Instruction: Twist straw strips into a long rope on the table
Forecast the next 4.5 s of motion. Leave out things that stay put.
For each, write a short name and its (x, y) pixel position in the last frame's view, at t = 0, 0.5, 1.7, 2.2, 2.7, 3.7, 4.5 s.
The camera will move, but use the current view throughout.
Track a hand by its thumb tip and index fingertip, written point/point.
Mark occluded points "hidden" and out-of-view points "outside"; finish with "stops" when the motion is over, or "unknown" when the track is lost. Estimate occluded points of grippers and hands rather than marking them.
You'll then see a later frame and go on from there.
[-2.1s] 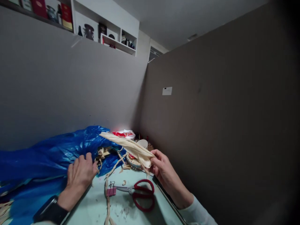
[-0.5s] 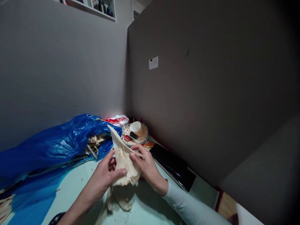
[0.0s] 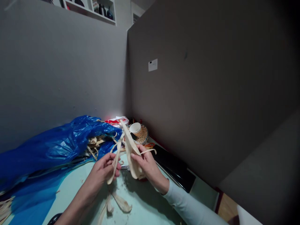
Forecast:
pale dried corn husk: (132, 153) (139, 153) (112, 142) (123, 139) (125, 130) (115, 135) (115, 156)
blue plastic bag: (59, 146) (59, 146) (59, 146) (59, 146) (29, 156) (30, 157) (52, 145)
short torn husk piece: (116, 161) (101, 151) (90, 151) (103, 148) (112, 141) hidden hidden
left hand: (120, 165)/(120, 160) (112, 154)/(106, 155) (103, 148)/(101, 147) (102, 150)/(102, 150) (62, 148)/(66, 148) (77, 158)/(77, 161) (119, 165)/(117, 159)
right hand: (130, 155)/(131, 152) (136, 150)/(136, 140) (109, 153)/(108, 150) (116, 143)/(118, 145) (121, 139)/(122, 141) (105, 130)/(108, 131) (118, 168)/(114, 165)

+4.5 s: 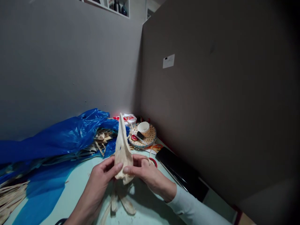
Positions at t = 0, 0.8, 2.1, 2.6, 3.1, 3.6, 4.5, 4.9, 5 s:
pale dried corn husk: (123, 155) (130, 148) (119, 156) (135, 142) (150, 127) (140, 147) (125, 173) (136, 161) (135, 162)
long torn husk strips: hidden hidden hidden (118, 154) (99, 133) (108, 139) (97, 166) (115, 192) (114, 193)
left hand: (127, 165)/(125, 158) (128, 165)/(126, 165) (122, 167)/(117, 169) (117, 160)/(115, 159) (74, 152)/(77, 136) (115, 153)/(119, 144) (104, 153)/(105, 148) (125, 160)/(124, 161) (132, 164)/(128, 166)
right hand: (126, 168)/(122, 164) (129, 163)/(126, 162) (128, 171)/(128, 162) (139, 151)/(142, 157) (159, 133)/(162, 139) (136, 152)/(135, 154) (127, 171)/(126, 192) (134, 157)/(123, 168) (134, 157)/(122, 164)

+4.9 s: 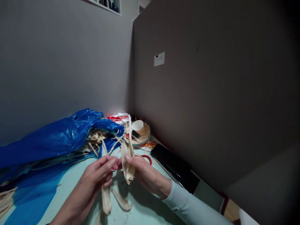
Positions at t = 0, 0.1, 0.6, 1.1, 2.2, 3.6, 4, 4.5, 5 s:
pale dried corn husk: (128, 159) (127, 161) (120, 159) (119, 160) (145, 145) (160, 126) (150, 143) (125, 156) (120, 153)
long torn husk strips: (106, 191) (105, 192) (105, 197) (105, 200) (105, 184) hidden (166, 150) stops
thin husk sliver: hidden hidden hidden hidden hidden hidden hidden (137, 140) (142, 126)
left hand: (117, 159)/(117, 160) (124, 163)/(120, 164) (122, 166)/(119, 168) (126, 167)/(124, 166) (105, 155)/(105, 159) (167, 145)/(166, 143) (162, 157)/(154, 149) (131, 168)/(130, 165) (120, 163)/(110, 173)
right hand: (126, 155)/(115, 166) (126, 155)/(114, 163) (120, 165)/(122, 169) (119, 169)/(123, 164) (131, 158)/(133, 152) (169, 135)/(166, 130) (153, 146)/(151, 141) (133, 141)/(132, 147) (145, 117)/(145, 123)

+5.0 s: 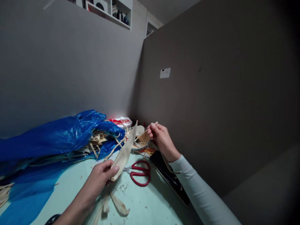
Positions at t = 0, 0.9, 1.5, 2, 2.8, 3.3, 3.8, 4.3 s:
pale dried corn husk: (124, 155) (108, 148) (107, 147) (114, 150) (114, 149) (104, 165) (105, 161) (100, 137)
thin husk sliver: (146, 131) (194, 135) (178, 150) hidden hidden hidden hidden hidden
narrow husk strip: hidden hidden hidden hidden hidden hidden (145, 155) (162, 135)
left hand: (122, 165)/(112, 174) (108, 159)/(103, 161) (113, 156)/(108, 163) (119, 158)/(117, 161) (121, 160)/(119, 163) (119, 162)/(114, 165) (94, 161)/(96, 161) (99, 151)/(95, 156)
right hand: (150, 123)/(149, 129) (221, 117)/(216, 116) (180, 160)/(184, 171) unknown

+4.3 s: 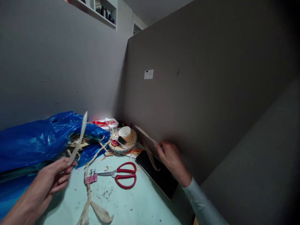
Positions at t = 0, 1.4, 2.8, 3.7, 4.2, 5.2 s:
pale dried corn husk: (79, 142) outside (102, 200) outside outside outside
twisted straw rope: (89, 189) (90, 187) (93, 185) (93, 185) (94, 184) (92, 186)
left hand: (77, 159)/(73, 165) (93, 202)/(89, 207) (101, 196)/(96, 201) (97, 193)/(98, 196) (100, 193)/(99, 197) (97, 193)/(93, 198)
right hand: (158, 145)/(160, 152) (99, 211)/(105, 210) (110, 198)/(111, 202) (95, 203)/(101, 211) (92, 203)/outside (94, 196)/(97, 203)

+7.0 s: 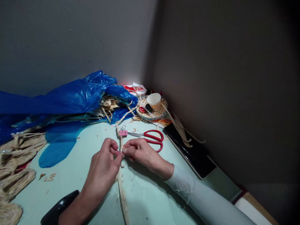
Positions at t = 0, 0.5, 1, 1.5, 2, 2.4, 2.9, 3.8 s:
pale dried corn husk: (122, 195) (131, 193) (132, 191) (130, 193) (135, 207) (137, 196) (165, 193) (156, 195)
left hand: (121, 151)/(118, 150) (120, 152)/(122, 149) (130, 149)/(126, 151) (127, 151)/(121, 158) (125, 151)/(121, 160) (126, 151)/(124, 154) (125, 155)/(123, 154) (122, 157)/(123, 158)
right hand: (123, 152)/(123, 156) (126, 151)/(125, 156) (125, 151)/(125, 150) (131, 151)/(128, 156) (126, 173)/(120, 168) (121, 155)/(123, 159) (126, 152)/(126, 164) (125, 153)/(127, 163)

